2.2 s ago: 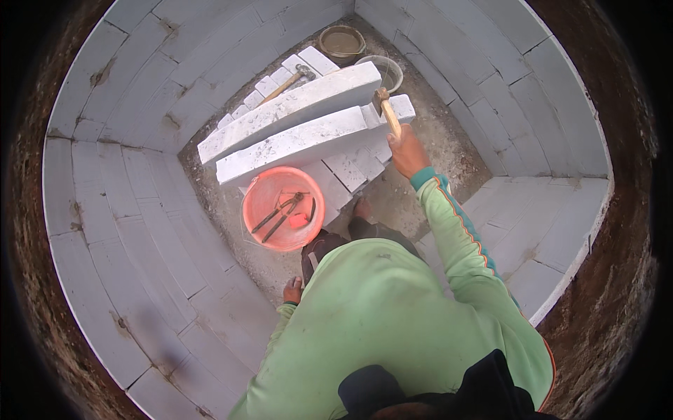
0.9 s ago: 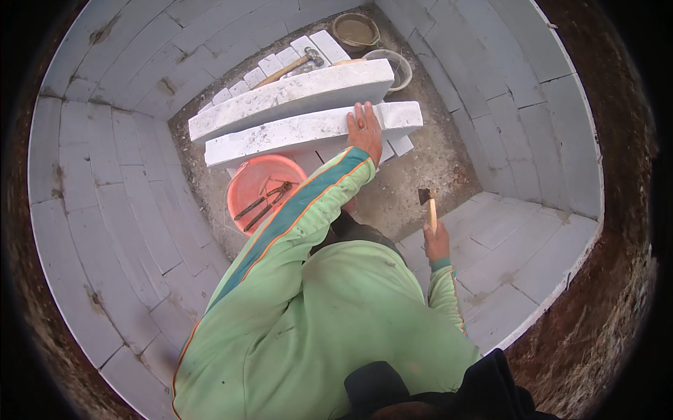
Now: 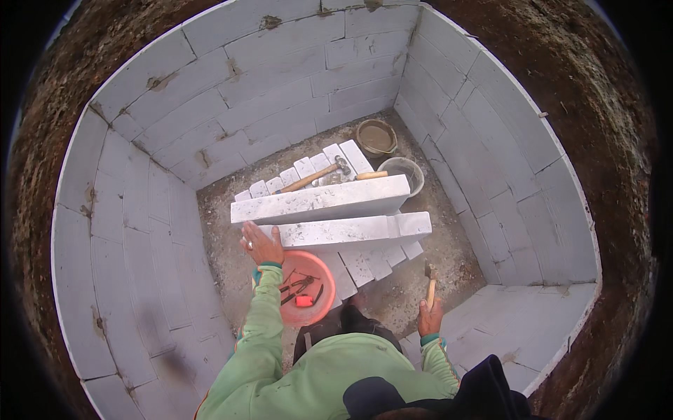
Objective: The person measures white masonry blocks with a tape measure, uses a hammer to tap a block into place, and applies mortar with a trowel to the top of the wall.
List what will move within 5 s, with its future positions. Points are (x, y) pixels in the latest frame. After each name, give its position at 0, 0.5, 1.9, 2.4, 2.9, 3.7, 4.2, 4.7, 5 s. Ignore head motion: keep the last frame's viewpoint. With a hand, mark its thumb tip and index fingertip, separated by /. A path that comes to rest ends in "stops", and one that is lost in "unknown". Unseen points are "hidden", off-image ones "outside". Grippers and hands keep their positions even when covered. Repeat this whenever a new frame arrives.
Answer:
hatchet with wooden handle: (431, 287) (394, 287) (441, 239) (369, 269) stops
left hand: (283, 229)/(255, 221) (389, 304)/(395, 279) (236, 330)/(238, 331) (265, 337)/(267, 338) (264, 298)/(244, 282) (339, 230)/(317, 242) (336, 241)/(314, 250) (457, 204)/(446, 194) (455, 197)/(448, 202)
right hand: (425, 299)/(428, 302) (396, 300)/(404, 299) (437, 247)/(434, 248) (369, 290)/(381, 278) (396, 321)/(407, 315) (466, 297)/(463, 297) (475, 289)/(473, 290) (476, 190)/(479, 177) (461, 186)/(456, 183)

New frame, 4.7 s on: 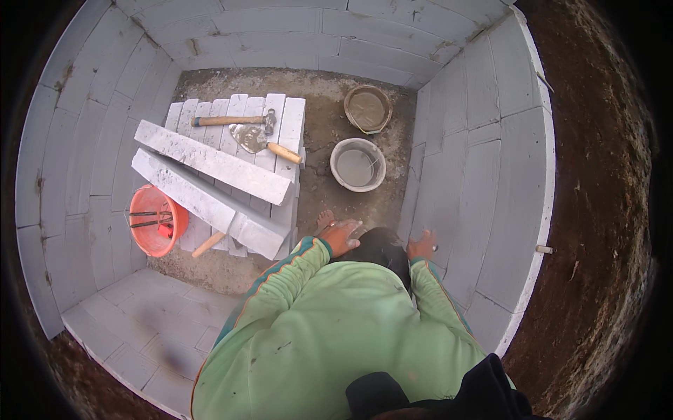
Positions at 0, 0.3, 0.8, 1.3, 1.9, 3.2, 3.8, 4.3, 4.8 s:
left hand: (354, 245)/(354, 224) (348, 239)/(345, 234) (367, 227)/(353, 216) (539, 351)/(541, 316) (224, 397)/(240, 404) (440, 321)/(431, 308) (442, 308)/(435, 295) (452, 299)/(447, 285) (482, 295)/(477, 282)
right hand: (408, 240)/(424, 230) (392, 225)/(395, 216) (403, 186)/(403, 178) (597, 151)/(596, 147) unknown

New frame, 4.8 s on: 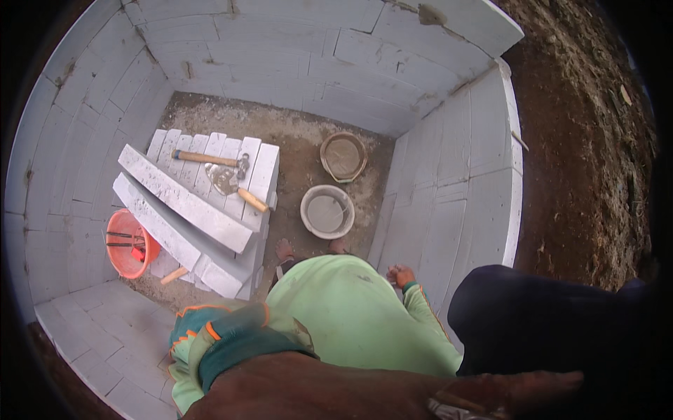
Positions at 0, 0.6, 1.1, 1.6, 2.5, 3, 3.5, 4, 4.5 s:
left hand: (390, 367)/(387, 356) (368, 349)/(366, 338) (358, 338)/(354, 327) (341, 340)/(317, 337) outside (257, 394)/(283, 345) (311, 306)/(315, 253) (277, 380)/(302, 350) (397, 307)/(430, 282)
right hand: (385, 274)/(384, 275) (383, 279)/(382, 281) (381, 276)/(381, 277) (383, 274)/(382, 276) (394, 239)/(390, 236) (522, 373)/(511, 373) unknown

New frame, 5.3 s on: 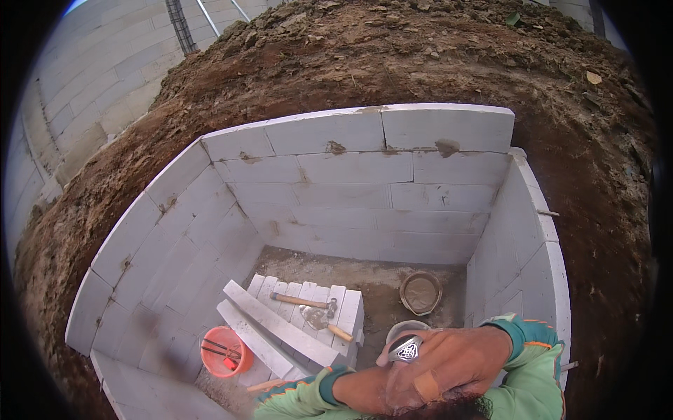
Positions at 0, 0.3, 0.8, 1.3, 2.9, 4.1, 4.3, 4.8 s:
masonry trowel with wooden handle: (325, 323) (325, 323) (325, 323) (325, 323) (329, 317) (426, 294) (421, 294) (444, 251)
left hand: outside/(423, 417) (378, 405)/(391, 389) (401, 373)/(403, 361) (415, 376)/(411, 376) (316, 332)/(290, 325) (308, 331)/(286, 327) (308, 331)/(285, 326) (310, 336)/(286, 332)
right hand: (436, 408)/(415, 400) (479, 374)/(473, 367) (479, 365)/(455, 358) (522, 290)/(493, 294) (334, 346)/(338, 336) (424, 312)/(427, 312) (422, 314)/(425, 315) (443, 290)/(443, 286)

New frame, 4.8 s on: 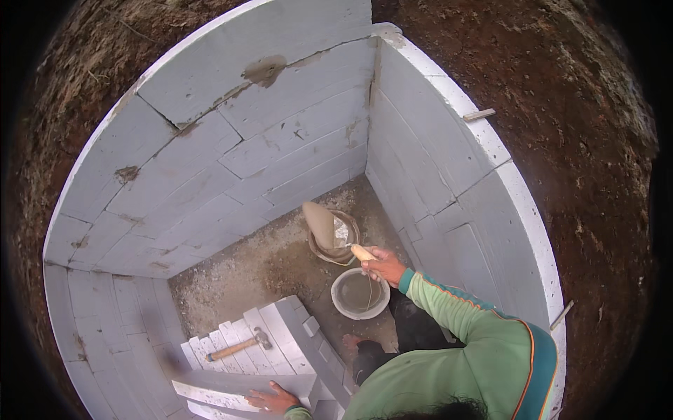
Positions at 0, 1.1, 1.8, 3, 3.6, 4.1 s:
masonry trowel with wooden handle: (341, 240) (420, 27) (481, 107) (432, 151) (464, 116) (462, 136)
left hand: (270, 381)/(249, 392) (273, 378)/(255, 385) stops
right hand: (365, 261)/(361, 249) (428, 43)/(425, 40) (453, 132)/(456, 104) (384, 181)/(396, 171) (426, 105)/(412, 104) (415, 145)/(411, 136)

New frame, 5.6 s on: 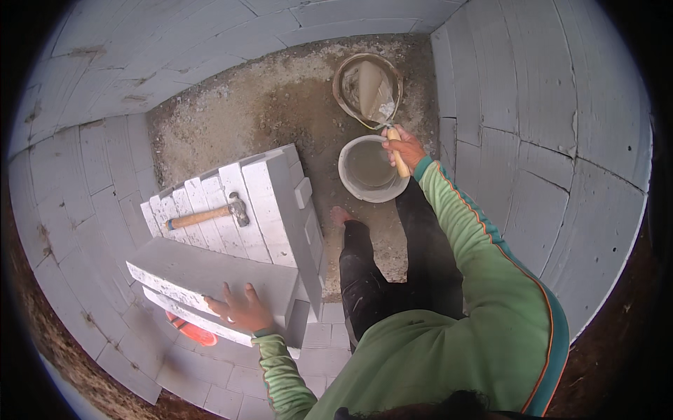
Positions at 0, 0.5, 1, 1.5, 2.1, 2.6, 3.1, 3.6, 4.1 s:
masonry trowel with wooden handle: (384, 118) hidden hidden hidden (641, 241) (599, 176) (624, 180) (586, 189) (536, 174)
right hand: (385, 146)/(386, 136) (635, 265)/(632, 238) (643, 215)/(641, 201) (646, 216)/(647, 198) (620, 269)/(626, 251) (563, 187)/(567, 190) (591, 188)/(590, 182) (555, 201)/(558, 193) (508, 175)/(509, 175)

